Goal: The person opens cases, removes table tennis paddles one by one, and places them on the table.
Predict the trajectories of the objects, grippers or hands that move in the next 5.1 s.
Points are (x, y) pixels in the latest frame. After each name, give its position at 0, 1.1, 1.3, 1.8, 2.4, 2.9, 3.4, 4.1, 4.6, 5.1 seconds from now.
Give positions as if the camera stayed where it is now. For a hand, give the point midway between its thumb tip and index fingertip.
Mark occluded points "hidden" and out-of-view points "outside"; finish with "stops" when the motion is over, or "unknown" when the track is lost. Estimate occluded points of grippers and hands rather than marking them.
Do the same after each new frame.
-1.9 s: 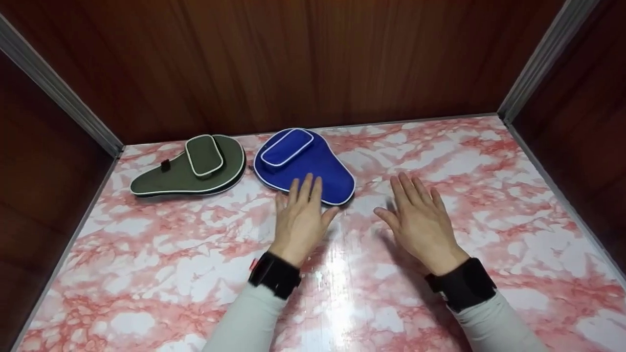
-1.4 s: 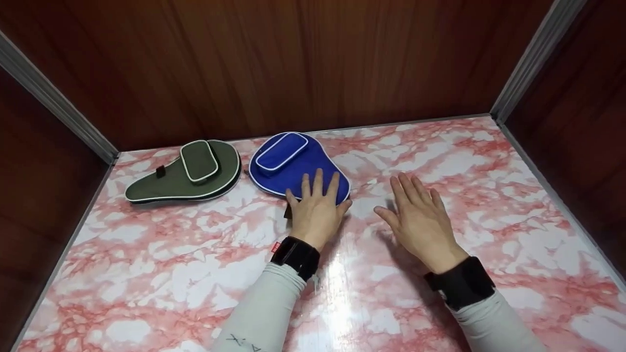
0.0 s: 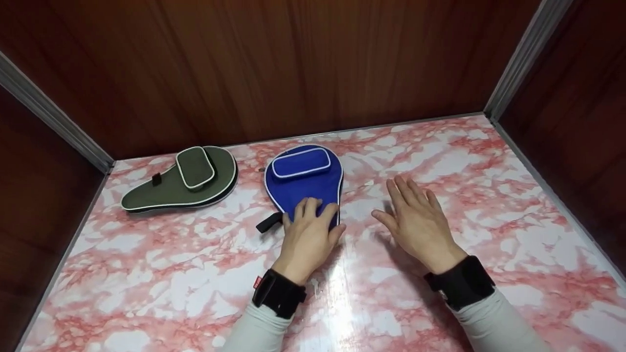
blue paddle case: (305, 186) (330, 201) (331, 211) (335, 223) (332, 227) (329, 234) stops
left hand: (346, 212) (319, 231) (315, 232) (314, 235) (321, 234) (331, 245) stops
right hand: (387, 192) (382, 192) (380, 194) (376, 204) (375, 215) (381, 209) (375, 197) (378, 197) (389, 203) (393, 208)

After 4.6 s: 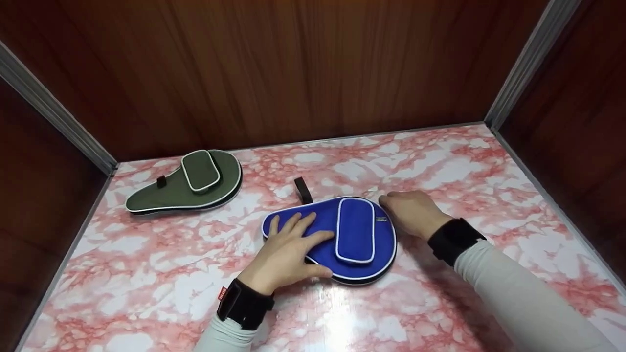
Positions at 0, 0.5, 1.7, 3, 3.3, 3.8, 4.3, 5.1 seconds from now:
right hand: (393, 209) (397, 214) (405, 231) (407, 247) (404, 247) (402, 255) (402, 261) (403, 231)

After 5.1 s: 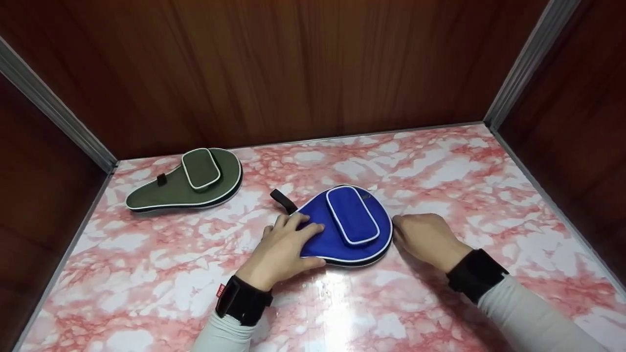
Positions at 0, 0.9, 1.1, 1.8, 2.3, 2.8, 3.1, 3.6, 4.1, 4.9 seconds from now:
left hand: (330, 241) (330, 242) (330, 242) (332, 242) (333, 236) (334, 238) (335, 238) (337, 238) (346, 237) (355, 245)
right hand: (402, 229) (402, 246) (399, 250) (399, 250) (399, 228) (397, 238) (395, 242) (389, 250) (390, 239) (387, 222)

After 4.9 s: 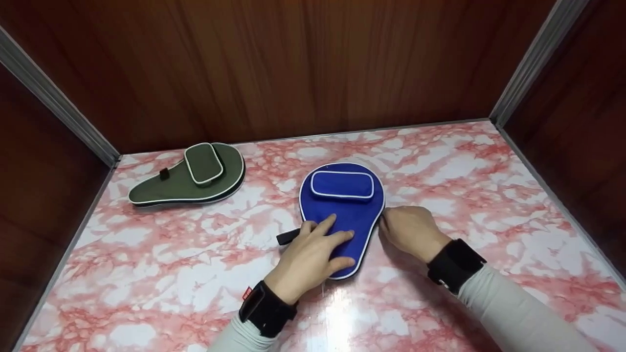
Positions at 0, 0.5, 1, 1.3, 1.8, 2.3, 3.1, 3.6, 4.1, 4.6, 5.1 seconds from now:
right hand: (391, 219) (384, 229) (381, 236) (377, 243) (375, 255) (384, 248) (392, 266) (397, 262) (400, 246) (399, 264) (385, 273)

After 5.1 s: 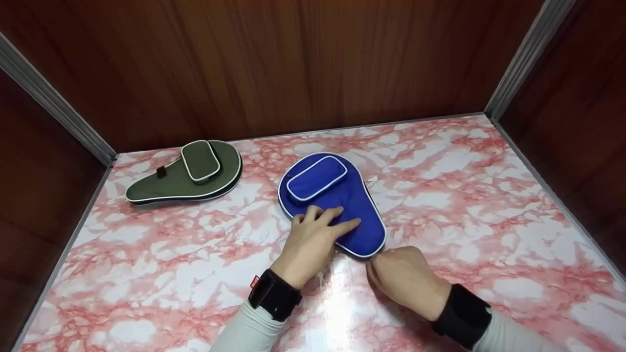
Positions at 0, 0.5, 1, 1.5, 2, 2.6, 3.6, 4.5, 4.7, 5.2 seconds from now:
blue paddle case: (330, 202) (330, 203) (330, 201) (333, 202) (339, 203) (330, 207) (327, 203) (316, 207) (314, 208) (308, 210)
red table tennis paddle: hidden hidden hidden hidden hidden hidden (346, 195) (346, 195) (346, 195) (330, 198)
left hand: (349, 227) (351, 227) (352, 227) (364, 212) (367, 213) (366, 216) (345, 206) (305, 217) (294, 222) (279, 228)
right hand: (382, 266) (365, 271) (354, 263) (392, 239) (399, 210) (406, 206) unknown

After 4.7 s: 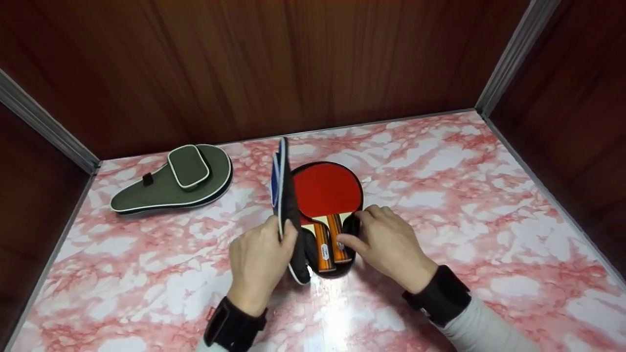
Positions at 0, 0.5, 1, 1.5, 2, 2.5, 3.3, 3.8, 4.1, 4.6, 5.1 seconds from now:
red table tennis paddle: (330, 201) (325, 205) (328, 204) (336, 201) (344, 195) (378, 174) (429, 147) stops
left hand: (288, 228) (273, 236) stops
right hand: (353, 225) (343, 239) (352, 236) (365, 229) (376, 215) (409, 194) (451, 167) (454, 163) (451, 169) (451, 174) (449, 175)

